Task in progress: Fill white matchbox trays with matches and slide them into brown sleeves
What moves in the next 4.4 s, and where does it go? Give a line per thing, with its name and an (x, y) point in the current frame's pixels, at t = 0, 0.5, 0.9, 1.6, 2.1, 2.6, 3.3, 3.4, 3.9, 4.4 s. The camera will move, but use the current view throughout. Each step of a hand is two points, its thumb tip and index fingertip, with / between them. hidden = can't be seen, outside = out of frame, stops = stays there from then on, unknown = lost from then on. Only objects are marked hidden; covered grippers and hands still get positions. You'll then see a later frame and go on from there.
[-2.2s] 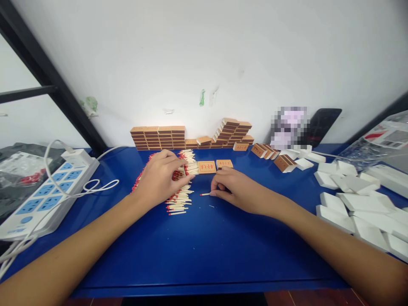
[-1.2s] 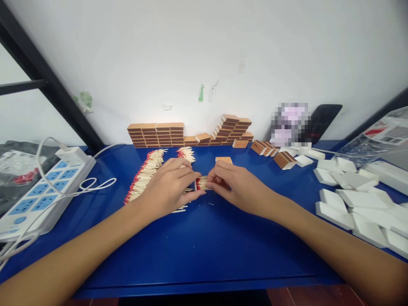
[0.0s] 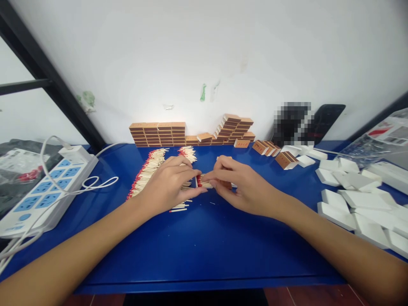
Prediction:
white matchbox tray: (204, 181) (200, 173) (199, 172) (199, 173) (200, 168) hidden hidden hidden hidden hidden
brown matchbox sleeve: (222, 182) (217, 171) (215, 169) (215, 169) (216, 164) (209, 170) (231, 149) (232, 151) (215, 166) (229, 154)
left hand: (206, 191)/(201, 177) (201, 184)/(198, 167) (201, 187)/(198, 168) (201, 187)/(205, 168) (202, 182)/(202, 156) (203, 185)/(201, 162) (200, 175)/(199, 159) (197, 171)/(197, 162) (204, 183)/(213, 165) (198, 174)/(200, 158)
right hand: (214, 183)/(203, 187) (220, 183)/(218, 170) (218, 180)/(213, 167) (216, 180)/(210, 166) (214, 175)/(210, 157) (209, 181)/(203, 163) (226, 158)/(228, 146) (228, 158)/(229, 149) (209, 179)/(211, 167) (226, 162)/(228, 153)

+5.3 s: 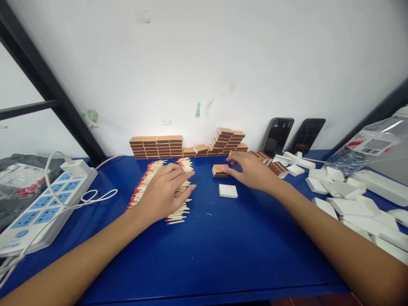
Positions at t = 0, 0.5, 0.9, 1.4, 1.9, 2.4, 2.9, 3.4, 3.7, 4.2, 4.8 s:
white matchbox tray: (228, 190) (228, 190) (219, 192) (198, 187) (181, 176) (158, 195) (160, 204) (163, 209) (162, 209) (162, 210) (164, 205)
small bunch of red-tipped matches: hidden hidden hidden hidden hidden (175, 224) (178, 204) (180, 205) (180, 204) hidden hidden
left hand: (195, 186)/(198, 175) (183, 175)/(185, 167) (185, 177)/(185, 169) (200, 198)/(200, 180) (182, 180)/(181, 170) (165, 196)/(166, 186) (170, 206)/(168, 195) (177, 212)/(177, 197) (176, 211)/(178, 196) (178, 212)/(177, 196) (175, 207)/(176, 192)
right hand: (224, 167)/(227, 164) (250, 157)/(266, 161) (213, 199)/(211, 189) (209, 197)/(205, 179) (186, 223)/(184, 216) (183, 221)/(185, 225) (187, 203)/(189, 203) (186, 204)/(188, 205) (184, 202)/(186, 202) (183, 206)/(181, 208) (184, 205)/(180, 206)

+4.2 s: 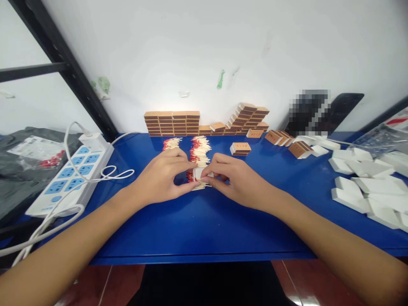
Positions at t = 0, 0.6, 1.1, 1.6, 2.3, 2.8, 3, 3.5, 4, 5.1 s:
white matchbox tray: (201, 174) (199, 171) (199, 170) (193, 157) (195, 159) (196, 162) (199, 167) (198, 167) (194, 160) (194, 163)
small bunch of red-tipped matches: hidden hidden hidden hidden (195, 191) (199, 170) (201, 170) hidden hidden hidden
left hand: (202, 183)/(200, 169) (197, 179)/(197, 165) (197, 179)/(198, 165) (191, 166)/(188, 152) (193, 168)/(190, 155) (194, 170)/(192, 159) (197, 177)/(196, 164) (197, 176)/(195, 163) (192, 169)/(189, 155) (193, 172)/(191, 160)
right hand: (206, 178)/(204, 180) (208, 177)/(203, 178) (209, 177)/(203, 178) (212, 186)/(214, 190) (203, 189)/(202, 192) (208, 179)/(208, 180) (212, 169)/(212, 170) (210, 170)/(210, 172) (208, 184)/(210, 187) (212, 181)/(216, 184)

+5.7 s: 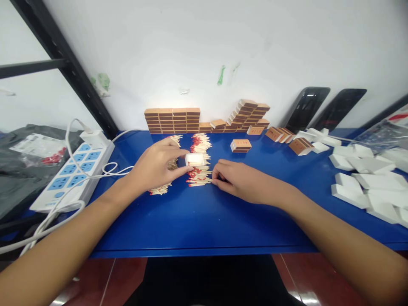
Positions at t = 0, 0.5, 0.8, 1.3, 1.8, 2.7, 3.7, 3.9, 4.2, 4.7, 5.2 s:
white matchbox tray: (195, 159) (196, 160) (202, 169) (204, 174) (197, 159) (197, 158) (197, 161) (200, 164) (201, 168) (197, 159) (196, 158)
small bunch of red-tipped matches: hidden hidden hidden hidden hidden (196, 187) (200, 169) (202, 165) hidden hidden hidden
left hand: (193, 168)/(191, 156) (193, 169)/(192, 156) (198, 179)/(200, 163) (202, 184)/(205, 168) (196, 168)/(192, 154) (196, 167)/(192, 154) (196, 170)/(194, 155) (198, 174)/(197, 158) (201, 179)/(201, 162) (196, 167)/(192, 154) (196, 168)/(192, 155)
right hand: (215, 181)/(218, 184) (217, 178)/(220, 180) (215, 174)/(216, 175) (212, 175)/(212, 175) (212, 176)/(212, 177) (204, 187)/(205, 188) (209, 171)/(210, 172) (212, 164)/(212, 164) (210, 168)/(211, 168) (210, 173)/(212, 175) (212, 179)/(215, 184)

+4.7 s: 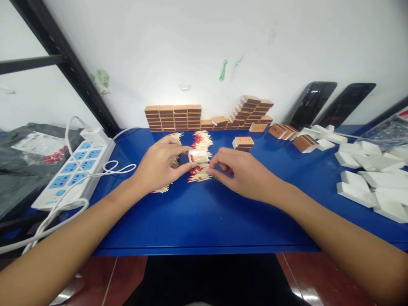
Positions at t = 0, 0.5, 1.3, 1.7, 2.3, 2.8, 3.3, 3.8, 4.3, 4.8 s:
white matchbox tray: (198, 156) (198, 156) (198, 156) (198, 157) (198, 157) (198, 157) (198, 157) (199, 159) (205, 168) (206, 169)
small bunch of red-tipped matches: hidden (204, 180) (206, 182) (204, 184) (205, 183) (206, 185) (205, 188) (204, 168) (205, 167) hidden
left hand: (197, 165)/(193, 152) (197, 166)/(193, 152) (197, 166)/(193, 152) (197, 166)/(193, 153) (197, 165)/(192, 152) (197, 167)/(193, 153) (197, 166)/(192, 154) (198, 169)/(195, 154) (204, 179)/(205, 161) (204, 180)/(205, 163)
right hand: (211, 171)/(214, 173) (213, 177)/(216, 182) (215, 179)/(220, 184) (210, 183)/(214, 186) (210, 182)/(215, 183) (211, 182)/(215, 186) (207, 186)/(213, 190) (213, 171)/(215, 174) (213, 166)/(215, 167) (212, 166)/(214, 168)

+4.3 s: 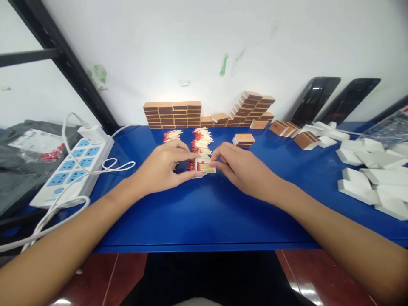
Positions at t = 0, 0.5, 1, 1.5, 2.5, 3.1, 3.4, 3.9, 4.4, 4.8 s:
white matchbox tray: (205, 165) (206, 166) (205, 166) (198, 154) (199, 154) (204, 161) (204, 161) (205, 164) (198, 152) (198, 152)
small bunch of red-tipped matches: hidden hidden hidden (196, 176) (196, 184) (204, 158) (205, 160) hidden hidden hidden
left hand: (203, 176)/(204, 158) (203, 177)/(204, 160) (203, 177)/(204, 159) (196, 162)/(193, 149) (197, 164)/(193, 150) (202, 171)/(200, 155) (202, 172)/(201, 155) (203, 173)/(204, 157) (195, 159)/(192, 147) (195, 160)/(192, 149)
right hand: (213, 163)/(215, 164) (212, 163)/(214, 165) (210, 165)/(211, 166) (206, 178)/(200, 177) (204, 180)/(205, 184) (213, 158)/(213, 160) (213, 161)/(213, 161) (211, 162)/(211, 164) (205, 177)/(198, 178) (204, 177)/(201, 180)

